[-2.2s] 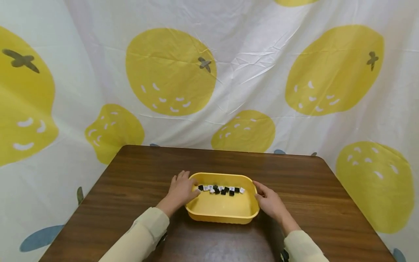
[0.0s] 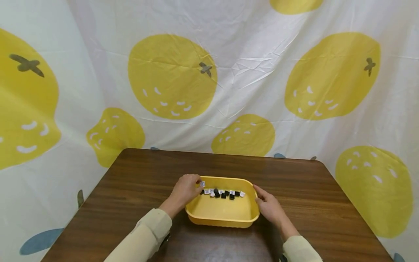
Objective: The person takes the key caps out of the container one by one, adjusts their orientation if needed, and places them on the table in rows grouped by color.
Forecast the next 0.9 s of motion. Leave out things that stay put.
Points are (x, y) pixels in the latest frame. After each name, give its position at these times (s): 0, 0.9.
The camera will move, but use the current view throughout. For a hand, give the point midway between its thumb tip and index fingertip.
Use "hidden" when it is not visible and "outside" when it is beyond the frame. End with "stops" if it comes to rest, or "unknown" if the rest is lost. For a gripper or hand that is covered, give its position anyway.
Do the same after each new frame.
white key cap: (202, 184) (233, 211)

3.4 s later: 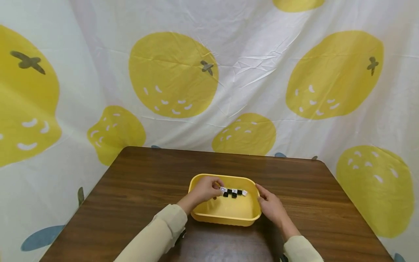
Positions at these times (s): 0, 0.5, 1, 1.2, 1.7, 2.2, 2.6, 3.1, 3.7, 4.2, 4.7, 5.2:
white key cap: (223, 190) (196, 184) (171, 179) (171, 184) (170, 188) stops
left hand: (225, 188) (215, 174) (177, 175) (176, 180) (175, 185) (176, 181) (183, 175) (205, 176) (216, 185) (216, 191) stops

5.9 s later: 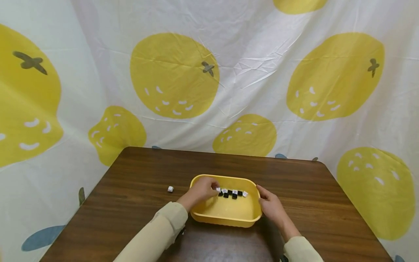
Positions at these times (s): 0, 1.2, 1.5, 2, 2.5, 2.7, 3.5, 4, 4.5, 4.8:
white key cap: (218, 189) (165, 177) (162, 185) (164, 188) stops
left hand: (220, 188) (171, 175) (168, 181) (170, 186) (171, 185) (171, 185) (187, 172) (213, 177) (217, 187) (217, 189)

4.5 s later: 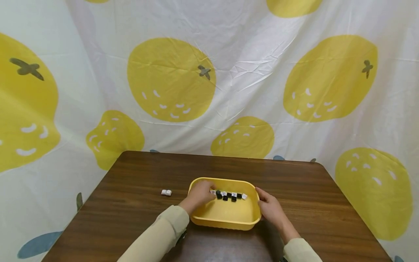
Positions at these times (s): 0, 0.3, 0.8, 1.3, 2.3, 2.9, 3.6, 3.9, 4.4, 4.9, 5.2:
white key cap: (213, 193) (214, 194) (215, 196) (216, 195) (218, 192) (217, 188) (196, 179) (178, 177) (159, 183) (157, 191) (158, 192)
left hand: (217, 189) (216, 192) (215, 195) (215, 194) (221, 188) (220, 186) (201, 176) (185, 175) (165, 180) (163, 188) (164, 189)

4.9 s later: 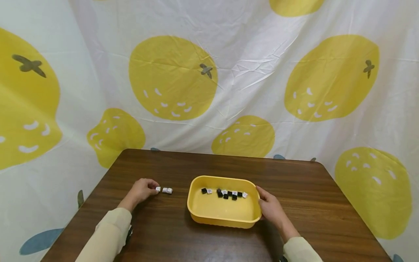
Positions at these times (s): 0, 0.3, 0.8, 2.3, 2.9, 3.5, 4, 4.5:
left hand: (164, 187) (165, 187) (165, 186) (184, 174) (207, 177) (216, 184) (211, 188) (213, 192)

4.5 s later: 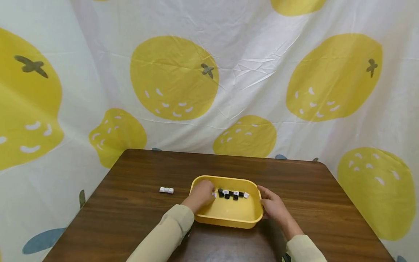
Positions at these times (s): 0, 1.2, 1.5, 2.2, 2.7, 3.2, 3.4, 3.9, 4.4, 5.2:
white key cap: (214, 195) (216, 192) (217, 191) (220, 191) (217, 188) (208, 183) (201, 179) (173, 175) (155, 184) (157, 189)
left hand: (214, 192) (217, 190) (218, 189) (222, 187) (221, 186) (212, 181) (205, 177) (179, 174) (161, 182) (163, 186)

